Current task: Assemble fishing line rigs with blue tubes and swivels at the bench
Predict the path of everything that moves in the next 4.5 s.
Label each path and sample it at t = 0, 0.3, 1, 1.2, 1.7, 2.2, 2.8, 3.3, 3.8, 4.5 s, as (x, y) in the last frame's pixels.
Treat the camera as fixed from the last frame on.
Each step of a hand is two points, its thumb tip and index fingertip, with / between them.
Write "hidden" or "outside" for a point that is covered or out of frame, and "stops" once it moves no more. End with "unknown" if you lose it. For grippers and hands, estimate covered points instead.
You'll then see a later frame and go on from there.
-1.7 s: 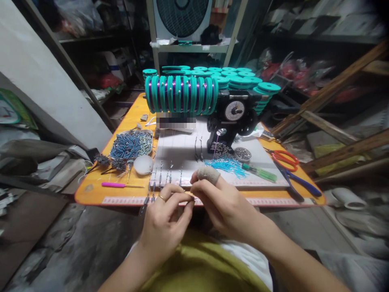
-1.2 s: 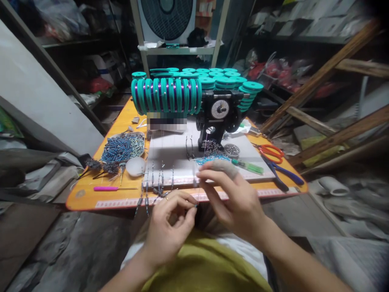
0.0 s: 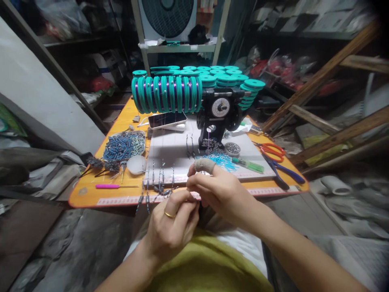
fishing line rig with blue tube and swivel: (198, 200) (203, 202) (211, 209) (217, 210) (221, 211) (213, 210) (199, 201) (200, 207) (202, 206) (200, 209)
left hand: (192, 206)/(199, 204) (199, 209)/(200, 213) (212, 209)/(215, 210) (217, 213)/(219, 213) (222, 211)/(221, 219) (204, 217)/(213, 216) (193, 211)/(202, 212) (202, 205)/(195, 215) (198, 207)/(201, 212) (199, 207)/(194, 216)
right hand: (195, 187)/(190, 193) (205, 191)/(197, 187) (226, 216)/(217, 214) (235, 216)/(224, 211) (241, 222)/(230, 219) (230, 222)/(219, 226) (203, 193)/(192, 197) (207, 214)/(203, 223) (206, 209)/(202, 211) (201, 219)/(203, 220)

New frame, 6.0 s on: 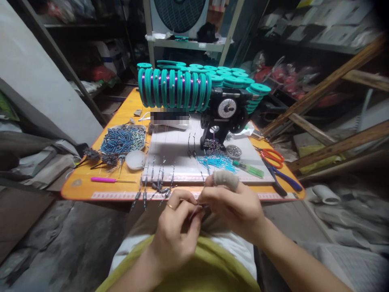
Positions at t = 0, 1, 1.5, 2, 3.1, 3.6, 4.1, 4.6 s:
fishing line rig with blue tube and swivel: (202, 206) (205, 210) (212, 215) (208, 215) (203, 207) (204, 208) (208, 209) (207, 201)
left hand: (197, 214)/(202, 216) (205, 210)/(201, 217) (214, 214)/(217, 220) (198, 221)/(206, 224) (204, 205)/(198, 214) (206, 205)/(200, 216) (199, 210)/(204, 216) (200, 218)/(211, 220)
right hand: (208, 198)/(199, 204) (215, 218)/(209, 213) (228, 227)/(216, 217) unknown

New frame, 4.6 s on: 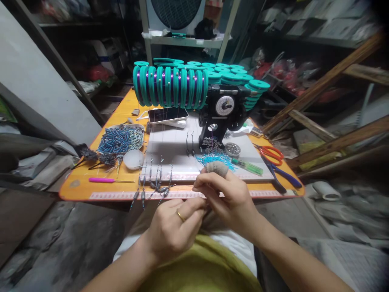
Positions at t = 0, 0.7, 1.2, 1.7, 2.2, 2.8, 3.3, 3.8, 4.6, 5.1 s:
fishing line rig with blue tube and swivel: (205, 200) (204, 208) (206, 204) (204, 208) (199, 207) (204, 210) (199, 205) (194, 207) (209, 214) (207, 210)
left hand: (198, 217)/(209, 219) (203, 208)/(196, 218) (199, 210)/(205, 212) (199, 211)/(199, 218) (200, 210)/(196, 217) (197, 214)/(203, 216) (190, 217)/(206, 218) (194, 208)/(191, 214) (212, 213)/(208, 220) (211, 214)/(209, 218)
right hand: (202, 185)/(198, 190) (202, 222)/(207, 223) (201, 186)/(198, 191) (212, 200)/(204, 192) (198, 216)/(199, 214) (217, 218)/(209, 212) (196, 198)/(186, 198) (196, 214)/(192, 211) (221, 225)/(210, 225) (221, 224)/(215, 223)

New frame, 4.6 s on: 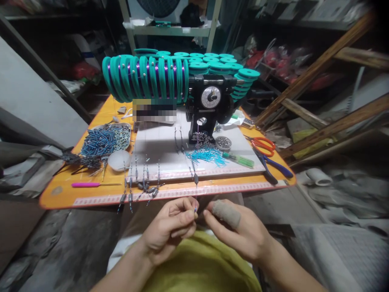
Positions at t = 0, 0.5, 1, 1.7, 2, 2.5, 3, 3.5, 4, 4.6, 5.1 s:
fishing line rig with blue tube and swivel: (196, 213) (195, 209) (189, 209) (176, 201) (177, 204) (181, 209) (183, 209) (167, 201) (169, 200) (171, 201) (173, 200)
left hand: (198, 212)/(194, 220) (198, 213)/(196, 217) (182, 215)/(185, 217) (170, 211)/(177, 214) (171, 211)/(178, 215) (179, 209)/(179, 215) (177, 212)/(180, 214) (161, 209)/(170, 206) (163, 205)/(167, 202) (169, 204)/(170, 205) (173, 202)/(170, 206)
right hand: (209, 222)/(198, 223) (208, 222)/(204, 221) (206, 227)/(195, 225) (179, 196)/(169, 199) (182, 190)/(170, 191) (185, 218)/(181, 219) (199, 219)/(186, 220) (179, 206)/(163, 195) (177, 200)/(169, 201) (178, 205)/(171, 201) (179, 200)/(172, 198)

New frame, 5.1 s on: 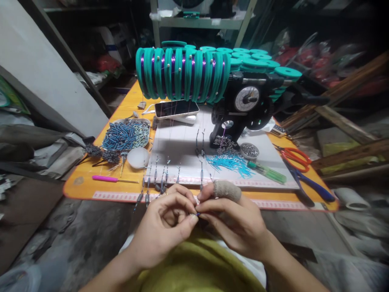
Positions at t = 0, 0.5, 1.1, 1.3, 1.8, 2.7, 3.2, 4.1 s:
fishing line rig with blue tube and swivel: (198, 213) (197, 211) (205, 213) (204, 214) (202, 211) (206, 210) (205, 209) (201, 205)
left hand: (198, 215)/(194, 219) (195, 214)/(195, 219) (197, 211)/(202, 212) (201, 198)/(202, 200) (196, 195)/(194, 198) (194, 209)/(197, 212) (205, 201)/(200, 200) (200, 208)/(202, 208)
right hand: (205, 214)/(199, 211) (204, 221)/(196, 216) (212, 215)/(210, 218) (211, 214)/(209, 217) (212, 215)/(209, 214) (215, 213)/(214, 212) (211, 213)/(210, 212) (209, 209)/(206, 207)

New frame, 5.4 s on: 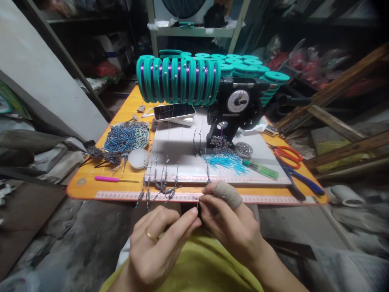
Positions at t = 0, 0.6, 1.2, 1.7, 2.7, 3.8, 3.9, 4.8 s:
fishing line rig with blue tube and swivel: (198, 204) (197, 203) (199, 211) (200, 209) (154, 231) (178, 220) (176, 218) (194, 205)
left hand: (186, 222)/(195, 213) (186, 213)/(195, 206) (180, 212)/(195, 211) (190, 208)/(194, 207) (136, 215)/(127, 214) (117, 212)/(121, 211) unknown
right hand: (204, 204)/(200, 198) (205, 208)/(199, 203) (209, 210)/(205, 208) (212, 210)/(207, 209) (172, 232)/(157, 240) (188, 221)/(179, 222) (187, 220)/(180, 219) (199, 212)/(196, 208)

